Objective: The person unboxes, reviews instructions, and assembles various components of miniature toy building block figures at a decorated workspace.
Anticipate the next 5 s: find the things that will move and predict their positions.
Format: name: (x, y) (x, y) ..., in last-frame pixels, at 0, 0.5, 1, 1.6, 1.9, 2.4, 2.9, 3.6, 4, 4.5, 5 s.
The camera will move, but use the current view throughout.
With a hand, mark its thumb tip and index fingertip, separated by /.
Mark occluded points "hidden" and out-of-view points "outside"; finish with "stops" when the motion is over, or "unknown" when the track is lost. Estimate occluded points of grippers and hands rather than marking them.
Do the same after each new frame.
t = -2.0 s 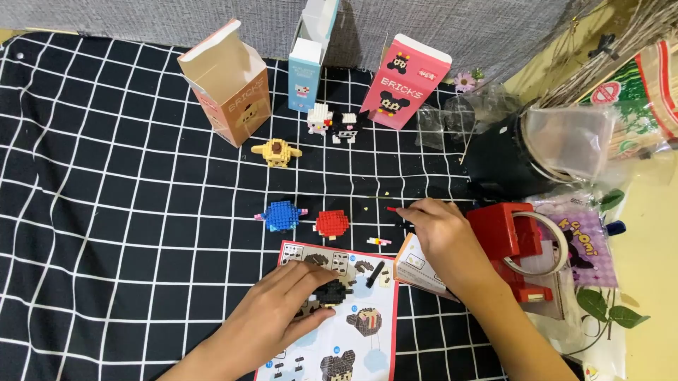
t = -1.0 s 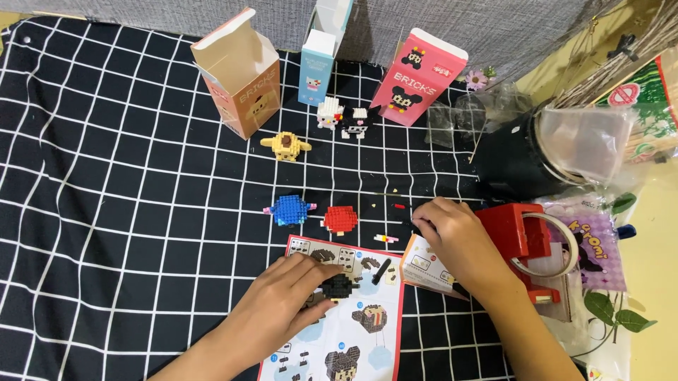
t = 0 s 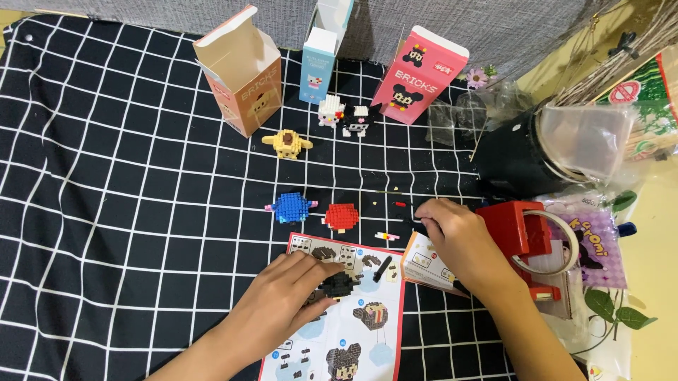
black mouse brick figure: (337, 286) (337, 286) (338, 285) (342, 280) (345, 281) (343, 278) (344, 278) (339, 274) (303, 243) (335, 269) (367, 329)
left hand: (336, 302)/(341, 269) (334, 302)/(341, 269) (334, 302)/(342, 268) (336, 300)/(342, 263) (340, 301)/(342, 260) (338, 298)/(341, 259) (340, 297)/(343, 261) (337, 304)/(333, 245) (311, 270)/(280, 220) (327, 304)/(328, 241) (354, 357)/(374, 315)
right hand: (430, 219)/(418, 218) (438, 219)/(428, 211) (423, 217)/(416, 215) (414, 220)/(407, 211) (415, 220)/(407, 213) (413, 220)/(407, 213) (369, 283)/(359, 248) (397, 259)/(389, 225) (388, 283)/(377, 273) (415, 252)/(418, 254) (394, 247)/(392, 240)

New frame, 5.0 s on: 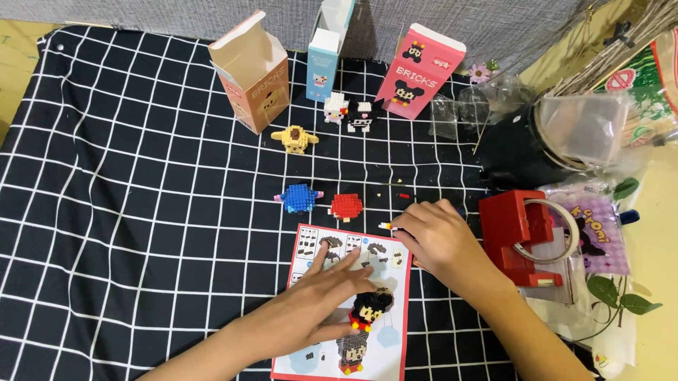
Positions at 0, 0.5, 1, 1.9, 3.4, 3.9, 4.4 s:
black mouse brick figure: (370, 309) (363, 284) (358, 278) (288, 218) (311, 235) (356, 259) (360, 265)
folded orange and white instruction leaflet: (427, 252) (427, 252) (427, 252) (427, 252) (435, 250) (430, 254) (418, 238)
small white, yellow and pink brick strip: (389, 225) (387, 223) (398, 224) (409, 201) (433, 194) stops
left hand: (357, 335)/(376, 296) (347, 297)/(368, 267) (345, 295)/(360, 269) (302, 245)/(265, 200) (320, 261)/(297, 213) (354, 283)/(353, 236) (359, 292)/(354, 238)
right hand: (397, 235)/(395, 229) (391, 229)/(392, 227) (402, 231)/(403, 227) (417, 208)/(416, 205) (411, 300)/(428, 251) (468, 296)/(422, 264) (445, 275)/(407, 245)

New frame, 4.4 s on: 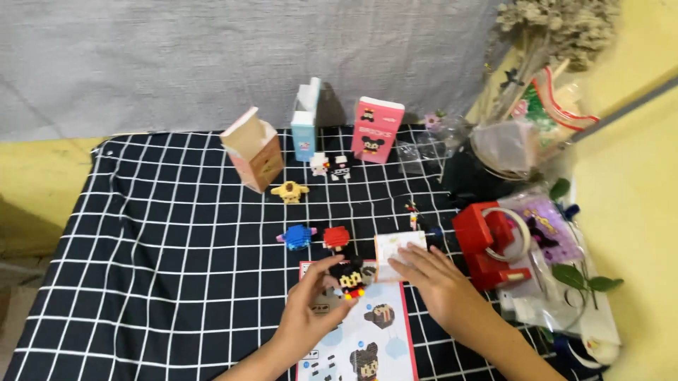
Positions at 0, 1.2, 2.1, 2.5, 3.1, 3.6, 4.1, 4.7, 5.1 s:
black mouse brick figure: (351, 278) (371, 301) (360, 289) (357, 298) hidden hidden hidden hidden hidden
purple Kuromi plastic pouch: (545, 231) (545, 231) (532, 190) (418, 238) (371, 298) (370, 298) (364, 297) (354, 293) (351, 294)
left hand: (353, 301)/(342, 257) (371, 321)/(367, 286) (361, 303)/(362, 280) (366, 314)/(362, 277) (338, 313)/(345, 305) (337, 321)/(335, 294) (327, 325)/(338, 303) (321, 300)/(327, 295) (326, 303)/(328, 296)
right hand: (428, 282)/(390, 260) (382, 315)/(382, 274) (576, 199)/(605, 180) (452, 232)/(457, 222) (406, 341)/(394, 319) (392, 300)/(405, 294) (390, 302)/(396, 302) (389, 297)/(382, 289) (372, 321)/(370, 293)

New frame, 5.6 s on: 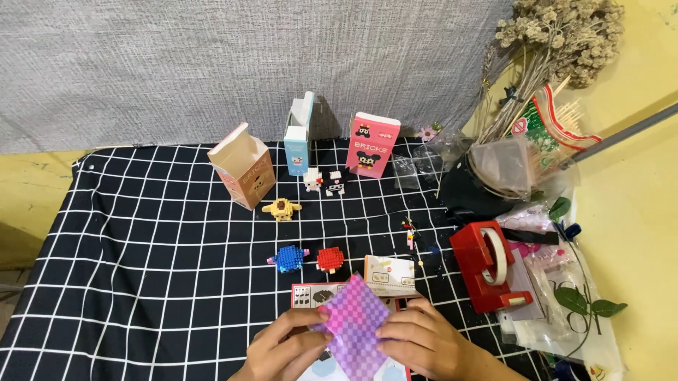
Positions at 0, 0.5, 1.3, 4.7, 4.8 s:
purple Kuromi plastic pouch: (357, 327) (345, 354) (347, 358) stops
right hand: (387, 364)/(379, 346) outside/(368, 380) outside (387, 353)/(386, 354) (383, 350)/(383, 351)

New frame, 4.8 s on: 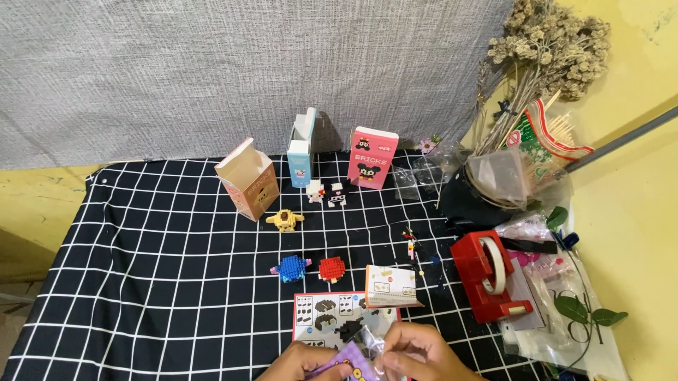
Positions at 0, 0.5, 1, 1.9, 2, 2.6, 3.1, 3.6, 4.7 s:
black mouse brick figure: (350, 330) (350, 330) (350, 330) hidden hidden (363, 332) (373, 313) (373, 321) (358, 351)
purple Kuromi plastic pouch: (350, 364) (341, 365) (339, 368) (342, 357) (344, 357) (328, 352) (324, 339) (334, 343) (337, 376)
left hand: (353, 370)/outside (348, 372)/(360, 354) (341, 371)/(355, 341) (363, 380)/(360, 323) outside/(358, 321) outside/(331, 304) (346, 366)/(320, 294) (352, 375)/(339, 303) (338, 341)/(346, 342)
right hand: (381, 359)/(381, 360) (374, 377)/(383, 374) (370, 377)/(360, 378) (378, 357)/(354, 352) (378, 361)/(352, 354) (373, 343)/(364, 307) (383, 332)/(377, 295) (380, 332)/(383, 317) (368, 367)/(374, 352)

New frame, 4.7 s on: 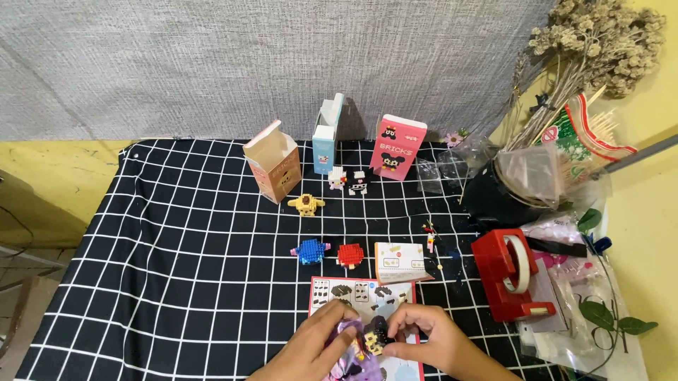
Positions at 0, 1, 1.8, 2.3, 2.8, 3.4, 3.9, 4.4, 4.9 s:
black mouse brick figure: (375, 336) (370, 362) (358, 342) (377, 335) (375, 346) (378, 349) (374, 337) (371, 345) (371, 337)
purple Kuromi plastic pouch: (353, 358) (354, 369) (359, 354) (377, 337) (370, 339) (371, 339) (370, 334) (369, 340) (367, 334)
left hand: (357, 324)/(364, 326) (368, 348)/(363, 347) (349, 315)/(354, 318) (356, 337)/(357, 333) (374, 374)/(377, 307) (371, 353)/(381, 320) (366, 347)/(378, 315) (377, 364)/(384, 321) (374, 354)/(377, 310)
right hand: (383, 352)/(390, 339) (386, 370)/(387, 356) (376, 360)/(373, 350) (393, 362)/(399, 351) (391, 367)/(397, 360) (392, 364)/(393, 350) (392, 355)/(383, 342) (386, 359)/(384, 347) (393, 362)/(397, 347)

